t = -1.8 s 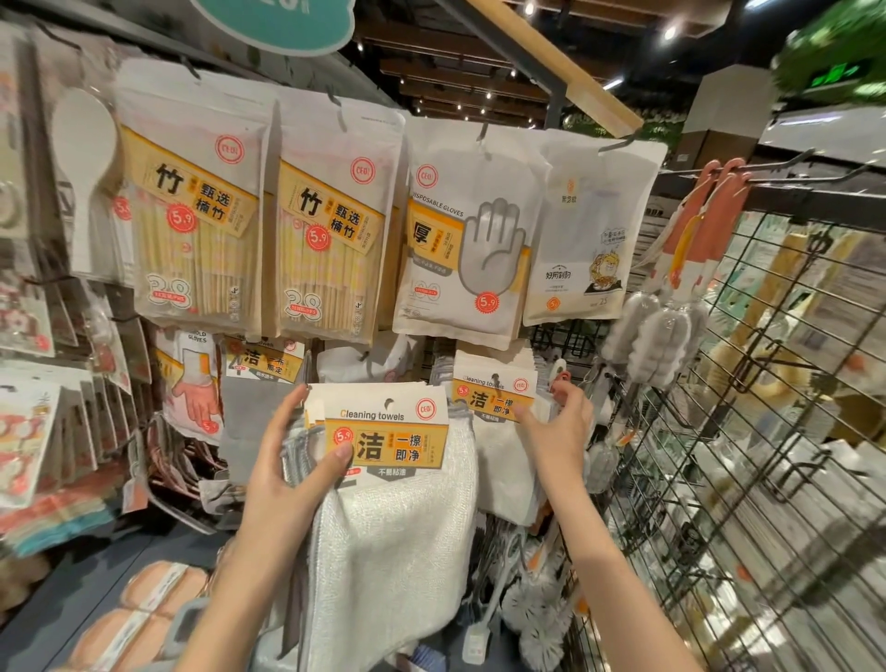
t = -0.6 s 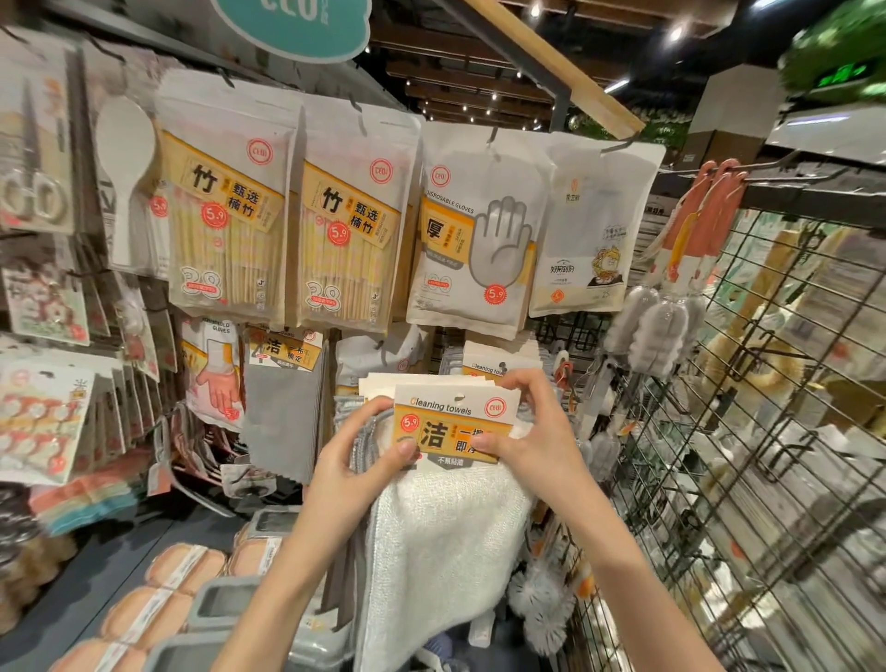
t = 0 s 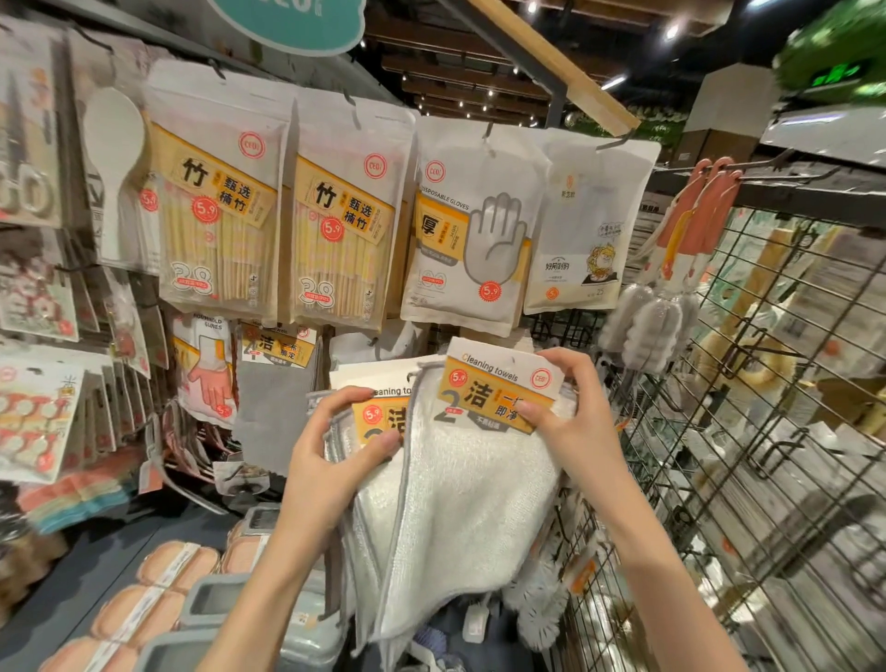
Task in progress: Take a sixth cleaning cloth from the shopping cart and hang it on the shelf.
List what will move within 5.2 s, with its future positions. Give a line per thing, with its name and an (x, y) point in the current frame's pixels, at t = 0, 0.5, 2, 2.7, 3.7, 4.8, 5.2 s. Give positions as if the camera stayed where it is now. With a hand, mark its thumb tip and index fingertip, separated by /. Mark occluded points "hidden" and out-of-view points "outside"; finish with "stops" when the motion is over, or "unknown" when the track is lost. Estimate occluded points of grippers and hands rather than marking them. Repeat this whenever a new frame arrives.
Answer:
white cleaning cloth with yellow label: (473, 478) (495, 474) (493, 429) (496, 421) (493, 359) stops
white cleaning cloth with yellow label: (374, 485) (390, 487) (399, 476) (402, 474) (425, 494) (428, 495) (436, 498)
left hand: (399, 439)/(373, 397) (379, 433)/(363, 398) (357, 429)/(352, 417) (365, 427)/(355, 415) (394, 440)/(388, 409) (394, 436)/(377, 399) (393, 441)/(380, 414)
right hand: (517, 405)/(536, 358) (524, 416)/(534, 368) (511, 387)/(516, 355) (514, 381)/(524, 356) (438, 418)/(446, 372) (457, 417)/(472, 377) (461, 414)/(474, 376)

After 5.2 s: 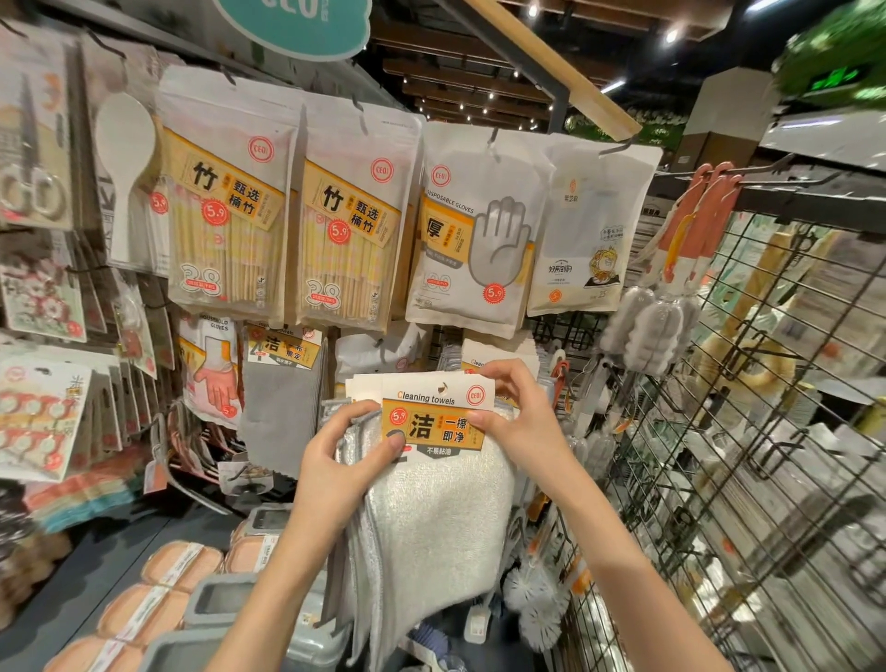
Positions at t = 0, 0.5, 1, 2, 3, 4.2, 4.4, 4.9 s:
white cleaning cloth with yellow label: (443, 496) (472, 480) (490, 465) (498, 434) (499, 432) (514, 390) stops
white cleaning cloth with yellow label: hidden (380, 488) (386, 477) (394, 469) (401, 478) (423, 500) (424, 505) (438, 497)
left hand: (400, 440)/(387, 414) (380, 431)/(366, 410) (359, 421)/(350, 403) (358, 421)/(349, 401) (364, 433)/(361, 406) (387, 439)/(362, 385) (391, 443)/(368, 401) (391, 439)/(369, 399)
right hand: (467, 414)/(480, 377) (499, 414)/(511, 378) (519, 415)/(527, 383) (523, 392)/(529, 366) (517, 384)/(527, 367) (442, 416)/(457, 383) (445, 417)/(463, 390) (461, 410)/(477, 387)

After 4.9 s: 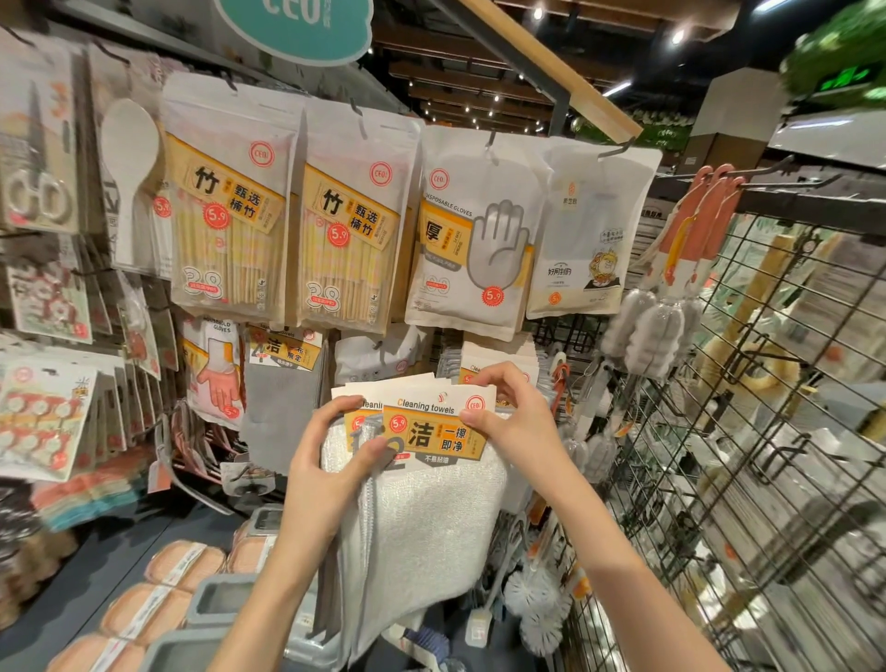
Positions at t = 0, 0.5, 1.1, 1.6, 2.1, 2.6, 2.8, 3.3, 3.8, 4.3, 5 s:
white cleaning cloth with yellow label: (432, 499) (469, 485) (482, 455) (491, 425) (492, 420) (491, 417) (491, 412) (492, 422) (502, 409) stops
white cleaning cloth with yellow label: hidden (370, 488) (373, 482) (376, 478) (379, 476) (381, 474) (385, 475) (389, 485) (399, 490) (397, 501) (408, 499)
left hand: (385, 441)/(365, 401) (370, 441)/(352, 400) (358, 437)/(343, 399) (348, 432)/(332, 393) (349, 433)/(333, 395) (347, 436)/(330, 394) (351, 437)/(332, 390) (363, 439)/(333, 388) (378, 446)/(353, 391) (367, 450)/(348, 408) (377, 450)/(364, 416)
right hand: (457, 413)/(474, 389) (500, 412)/(514, 393) (510, 402)/(521, 383) (515, 389)/(521, 373) (513, 383)/(520, 365) (506, 382)/(515, 367) (507, 378)/(516, 364) (517, 389)/(520, 361) (458, 387)/(445, 372) (421, 427)/(442, 400) (439, 413)/(447, 390)

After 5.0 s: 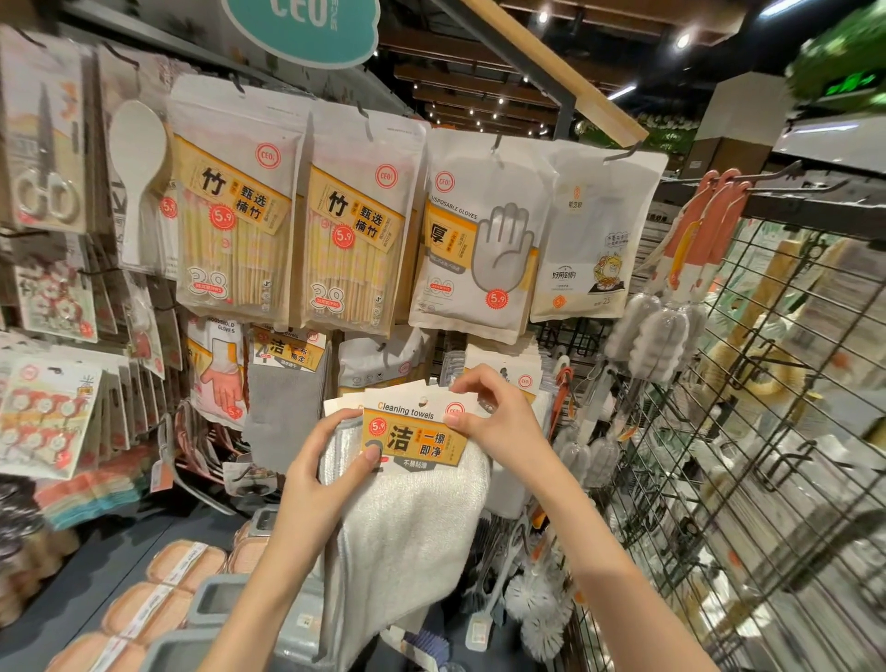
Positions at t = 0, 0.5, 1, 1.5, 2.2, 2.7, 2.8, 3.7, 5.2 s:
white cleaning cloth with yellow label: (411, 502) (431, 497) (479, 464) (495, 437) (496, 433) (497, 433) (497, 435) (503, 432) hidden
white cleaning cloth with yellow label: hidden (349, 497) (376, 486) (381, 478) (391, 475) (392, 483) (393, 484) (405, 494) (496, 448)
left hand: (380, 452)/(368, 418) (372, 448)/(357, 426) (359, 448)/(349, 414) (355, 444)/(343, 408) (365, 438)/(339, 382) (371, 442)/(343, 392) (370, 444)/(343, 393) (381, 450)/(355, 404) (343, 435)/(326, 395)
right hand: (442, 416)/(451, 392) (467, 411)/(475, 391) (515, 399)/(519, 381) (526, 388)/(525, 374) (519, 376)/(527, 365) (522, 378)/(530, 371) (523, 384)/(532, 375) (441, 421)/(465, 398) (534, 394)/(540, 379)

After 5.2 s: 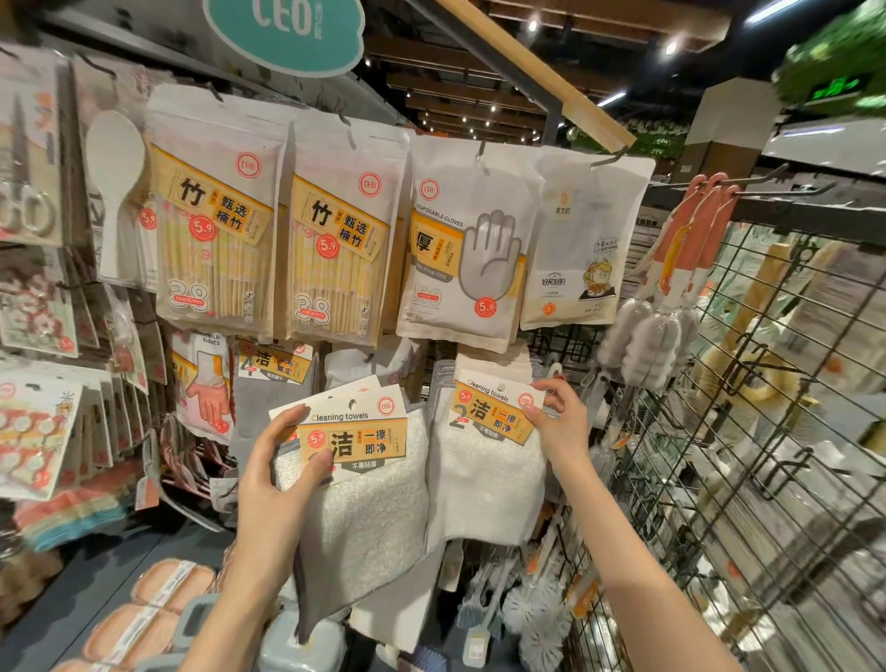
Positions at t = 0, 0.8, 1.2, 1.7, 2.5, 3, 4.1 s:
white cleaning cloth with yellow label: (487, 460) (484, 445) (486, 445) (491, 453) (496, 442) (496, 442) hidden
white cleaning cloth with yellow label: (363, 499) (369, 493) (374, 497) (381, 515) (390, 520) (434, 496) (482, 452)
white cleaning cloth with yellow label: hidden hidden hidden hidden hidden (338, 500) (368, 493)
left hand: (326, 451)/(307, 411) (332, 446)/(302, 399) (339, 448)/(313, 404) (352, 461)/(326, 418) (366, 463)/(341, 426) (333, 450)/(325, 418) (337, 449)/(332, 417)
right hand: (526, 404)/(531, 389) (513, 390)/(526, 382) (513, 391)/(517, 388) (512, 408)/(516, 395) (427, 450)/(438, 413) (469, 432)/(482, 400) (510, 400)/(521, 384)

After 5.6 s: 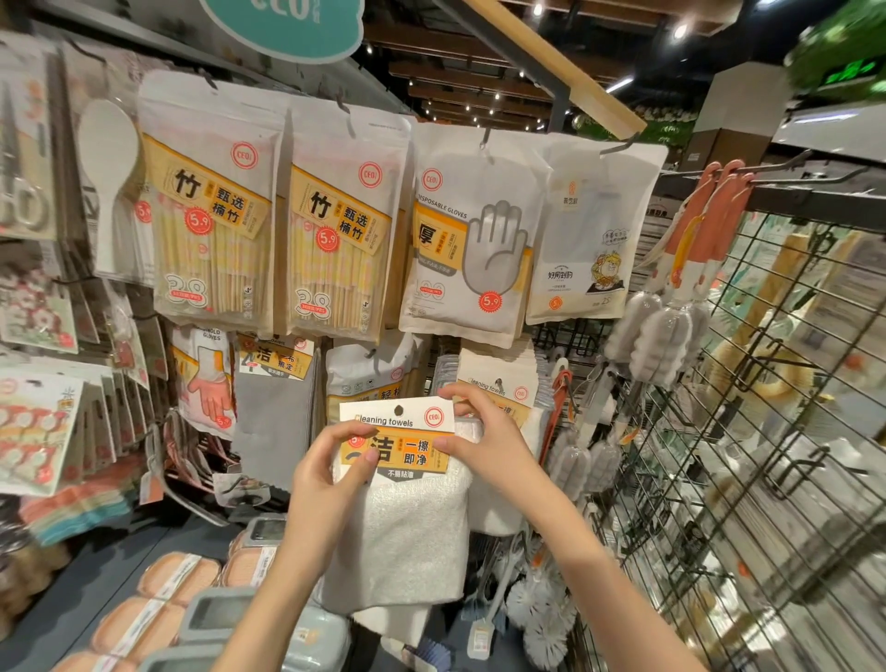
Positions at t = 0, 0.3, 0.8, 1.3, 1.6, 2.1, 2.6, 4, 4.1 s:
white cleaning cloth with yellow label: (399, 502) (405, 507) (455, 476) (485, 458) (483, 460) (482, 455) (484, 456) (488, 428) (488, 426)
left hand: (376, 450)/(375, 433) (389, 454)/(389, 429) (398, 446)/(400, 410) (404, 430)/(406, 398) (409, 427)/(412, 397) (470, 439)/(487, 392) (486, 451)/(482, 383) (491, 430)/(479, 361) (490, 428)/(479, 358)
right hand: (433, 442)/(437, 395) (443, 446)/(446, 401) (496, 422)/(503, 383) (527, 411)/(533, 381) (525, 409)/(531, 381) (511, 400)/(526, 383) (520, 424)/(533, 378) (520, 410)/(529, 356) (519, 409)/(529, 354)

